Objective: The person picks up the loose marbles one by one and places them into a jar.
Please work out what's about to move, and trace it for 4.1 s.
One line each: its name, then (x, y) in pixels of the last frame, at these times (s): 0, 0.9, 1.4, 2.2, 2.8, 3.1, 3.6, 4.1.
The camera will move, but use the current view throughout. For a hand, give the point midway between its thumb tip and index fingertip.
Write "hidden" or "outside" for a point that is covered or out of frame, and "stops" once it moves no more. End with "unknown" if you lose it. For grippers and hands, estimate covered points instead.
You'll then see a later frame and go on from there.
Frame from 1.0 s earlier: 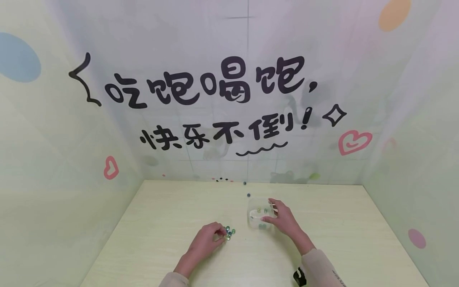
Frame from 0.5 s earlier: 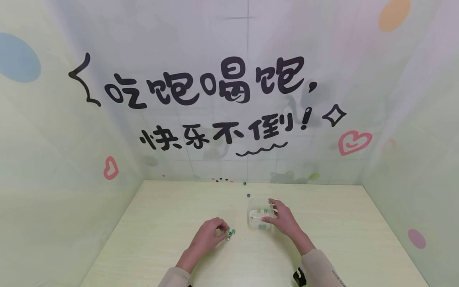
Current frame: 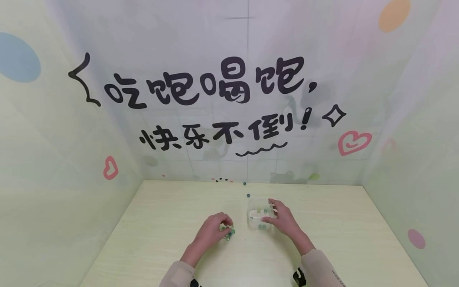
green glass marble: (232, 227) (240, 219) (246, 215) (252, 213) hidden hidden hidden hidden
left hand: (226, 227) (235, 218) (240, 215) (246, 213) (247, 212) (243, 212) (236, 213) (230, 216)

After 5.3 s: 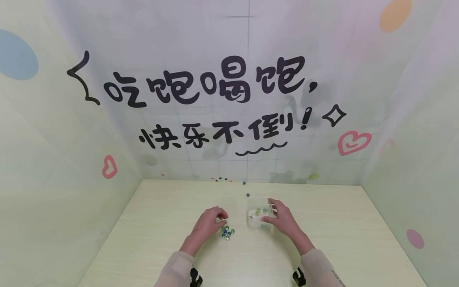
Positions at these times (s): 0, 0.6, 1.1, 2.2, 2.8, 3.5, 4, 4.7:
left hand: (221, 220) (218, 224) (217, 226) (217, 228) (217, 229) (216, 226) (217, 225) (219, 223)

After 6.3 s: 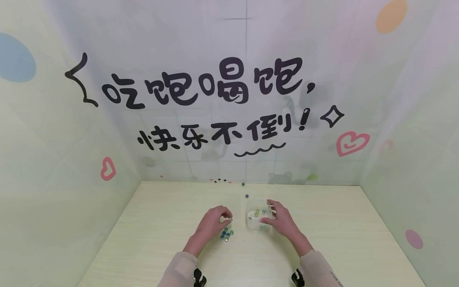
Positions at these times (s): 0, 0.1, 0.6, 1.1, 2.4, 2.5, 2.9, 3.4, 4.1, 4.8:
green glass marble: (231, 219) (232, 219) (235, 217) (239, 215) (251, 213) (252, 213) hidden hidden hidden hidden
left hand: (225, 219) (226, 219) (229, 217) (233, 214) (245, 212) (245, 213) (245, 213) (239, 213) (231, 216) (226, 220)

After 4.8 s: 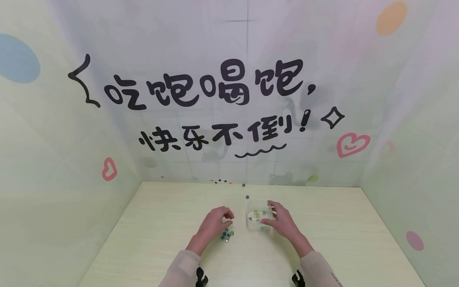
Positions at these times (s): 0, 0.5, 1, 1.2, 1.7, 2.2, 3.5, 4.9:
blue-green glass marble: (227, 230) (227, 230) (227, 230) (227, 230) (227, 229) (227, 229) (227, 225) (234, 218)
left hand: (227, 220) (224, 224) (223, 226) (222, 227) (222, 228) (221, 228) (221, 225) (228, 218)

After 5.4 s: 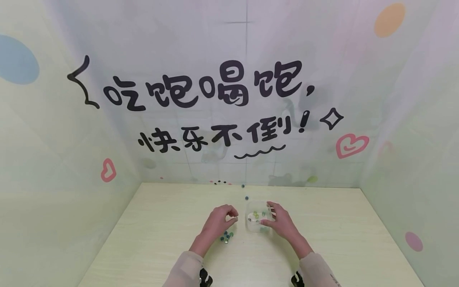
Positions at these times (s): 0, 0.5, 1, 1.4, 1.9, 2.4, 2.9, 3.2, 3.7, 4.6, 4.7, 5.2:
blue-green glass marble: (237, 218) (241, 217) (247, 216) (252, 216) (253, 217) hidden hidden hidden hidden hidden hidden hidden
left hand: (231, 217) (235, 217) (241, 216) (245, 216) (246, 217) (241, 216) (236, 216) (234, 217) (230, 219) (223, 224) (222, 225) (218, 231)

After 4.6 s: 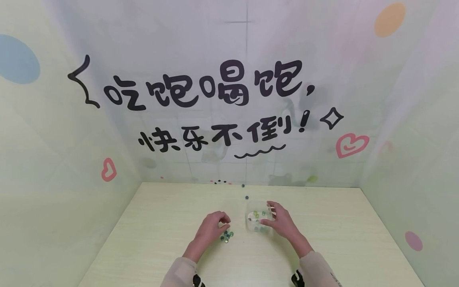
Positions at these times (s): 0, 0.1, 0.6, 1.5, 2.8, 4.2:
green glass marble: (222, 238) (222, 238) (222, 238) (222, 237) (225, 232) (251, 218)
left hand: (223, 224) (222, 225) (219, 230) (217, 235) (219, 231) (245, 218)

